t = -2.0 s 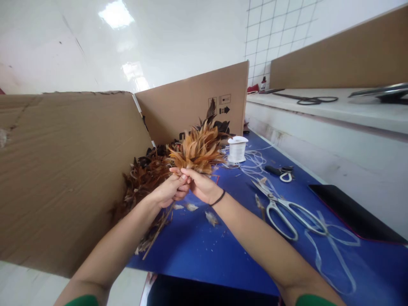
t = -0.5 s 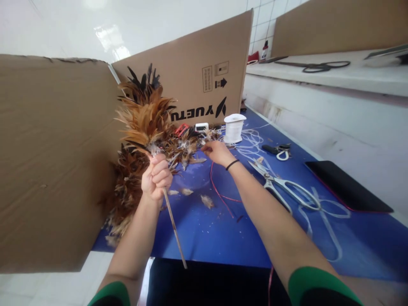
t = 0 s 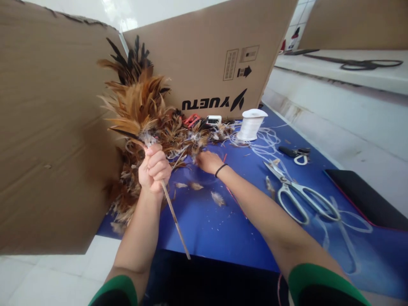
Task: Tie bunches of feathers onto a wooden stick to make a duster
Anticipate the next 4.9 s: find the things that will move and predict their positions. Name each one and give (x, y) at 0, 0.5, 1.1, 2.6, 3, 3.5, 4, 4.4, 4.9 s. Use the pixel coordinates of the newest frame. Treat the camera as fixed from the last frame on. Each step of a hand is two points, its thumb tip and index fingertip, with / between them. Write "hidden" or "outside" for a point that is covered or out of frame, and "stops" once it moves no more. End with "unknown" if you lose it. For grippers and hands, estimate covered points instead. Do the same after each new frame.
feather duster on a wooden stick: (143, 119) (149, 122) (173, 131) (183, 134) (186, 133) (186, 135) (192, 137) (191, 137) (190, 134)
small bunch of brown feathers: (196, 156) (197, 152) (203, 132) (205, 141) hidden hidden hidden hidden hidden
left hand: (147, 146)/(150, 155) (154, 147)/(154, 155) (172, 152)/(172, 159) (178, 154)/(179, 166) (182, 154)/(182, 167) (185, 152)/(188, 166) (193, 152)/(193, 166) (192, 151)/(192, 165) (189, 150)/(193, 164)
right hand: (197, 163)/(197, 163) (195, 158)/(195, 158) (195, 146)/(198, 148) (192, 153)/(197, 154) (190, 156)/(197, 156) (189, 154)/(197, 154) (190, 152)/(194, 152) (192, 162)/(194, 151) (192, 153)/(193, 154)

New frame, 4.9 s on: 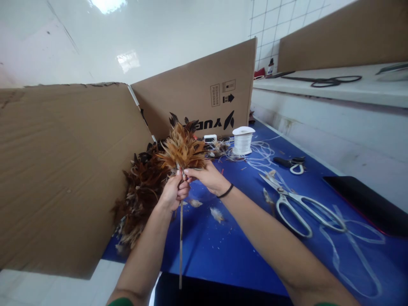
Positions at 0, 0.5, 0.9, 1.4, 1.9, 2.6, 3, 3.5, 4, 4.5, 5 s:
feather duster on a wooden stick: (182, 156) (183, 154) (184, 153) (186, 151) (184, 154) (195, 149) (193, 151) (194, 151) (192, 151) (193, 153) (195, 154)
left hand: (182, 169)/(188, 181) (186, 170)/(190, 181) (187, 172)/(191, 180) (188, 171)/(189, 179) (189, 172)/(188, 181) (195, 178)/(196, 181) (185, 166)/(195, 179) (182, 165)/(199, 179) (182, 164)/(196, 179) (186, 170)/(203, 179) (190, 172)/(201, 181)
right hand: (184, 171)/(186, 172) (184, 169)/(187, 169) (183, 168)/(188, 169) (186, 169)/(193, 168) (187, 174)/(188, 162) (186, 164)/(186, 163) (184, 165)/(188, 173) (188, 165)/(188, 170) (188, 168)/(190, 168) (189, 170)/(196, 174) (193, 171)/(194, 175)

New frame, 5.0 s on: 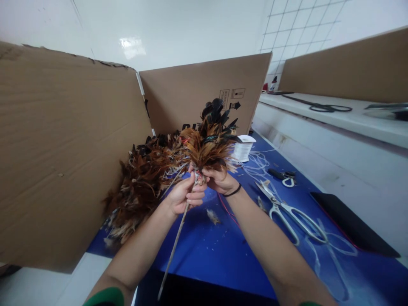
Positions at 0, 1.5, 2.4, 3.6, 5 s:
feather duster on a wooden stick: (204, 154) (166, 144) (164, 147) (181, 154) (188, 157)
small bunch of brown feathers: hidden hidden hidden (206, 148) (198, 161)
left hand: (195, 172)/(207, 182) (165, 158)/(170, 167) (166, 158)/(168, 169) (183, 166)/(182, 177) (190, 169)/(192, 179)
right hand: (202, 171)/(200, 175) (210, 165)/(210, 162) unknown

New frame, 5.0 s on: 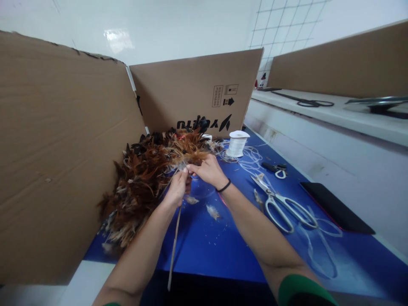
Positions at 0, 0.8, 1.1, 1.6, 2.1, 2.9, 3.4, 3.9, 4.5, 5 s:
feather duster on a wooden stick: (187, 155) (190, 153) (190, 154) (187, 156) (183, 153) (176, 150) (165, 143) (157, 138) (167, 149) (179, 156)
small bunch of brown feathers: hidden hidden hidden hidden hidden (206, 171) (204, 171) (188, 167) (210, 169) (223, 184)
left hand: (189, 166)/(191, 176) (192, 168)/(192, 177) (192, 168)/(192, 178) (189, 167)/(188, 175) (184, 166)/(184, 173) (175, 163)/(179, 167) (163, 160)/(171, 162) (157, 158)/(166, 161) (168, 163)/(174, 168) (178, 168)/(181, 174)
right hand: (190, 166)/(189, 166) (190, 164)/(191, 166) (189, 164)/(192, 168) (209, 145)/(209, 147) (208, 157)/(207, 160) (223, 152)/(224, 152) (206, 167)/(203, 167) (186, 175)/(184, 174) (219, 170)/(218, 170) (229, 192)/(233, 191)

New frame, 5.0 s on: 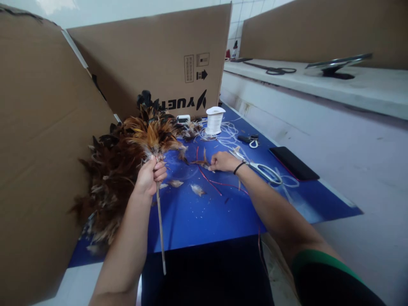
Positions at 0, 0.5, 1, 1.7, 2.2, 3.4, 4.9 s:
feather duster on a wooden stick: (154, 142) (159, 144) (165, 143) (165, 142) (167, 144) (166, 147) (173, 150)
small bunch of brown feathers: (205, 163) (206, 143) (174, 148) (176, 147) hidden hidden hidden
red string: (208, 180) (208, 180) hidden hidden hidden (221, 167) (200, 171)
left hand: (156, 155)/(159, 161) (164, 156)/(165, 162) (168, 157)/(172, 167) (169, 158)/(170, 169) (173, 159)/(171, 168) (172, 163)/(172, 166) (178, 163)/(177, 169)
right hand: (211, 169)/(214, 167) (197, 156)/(199, 158) (169, 163)/(172, 161) (171, 161)/(175, 162) (170, 162)/(177, 162) (220, 167)/(220, 166) (204, 168)/(201, 171)

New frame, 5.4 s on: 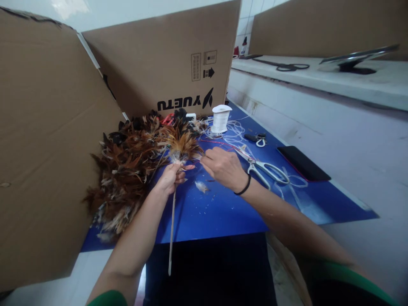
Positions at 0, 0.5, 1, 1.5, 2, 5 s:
feather duster on a wooden stick: (179, 148) (184, 149) (184, 149) (189, 149) hidden (200, 154)
red string: (200, 154) (212, 145) (212, 143) (216, 146) hidden hidden
right hand: (203, 161)/(206, 166) (198, 165)/(201, 168) (198, 166)/(201, 170) (196, 168)/(198, 171) (208, 157)/(212, 159) unknown

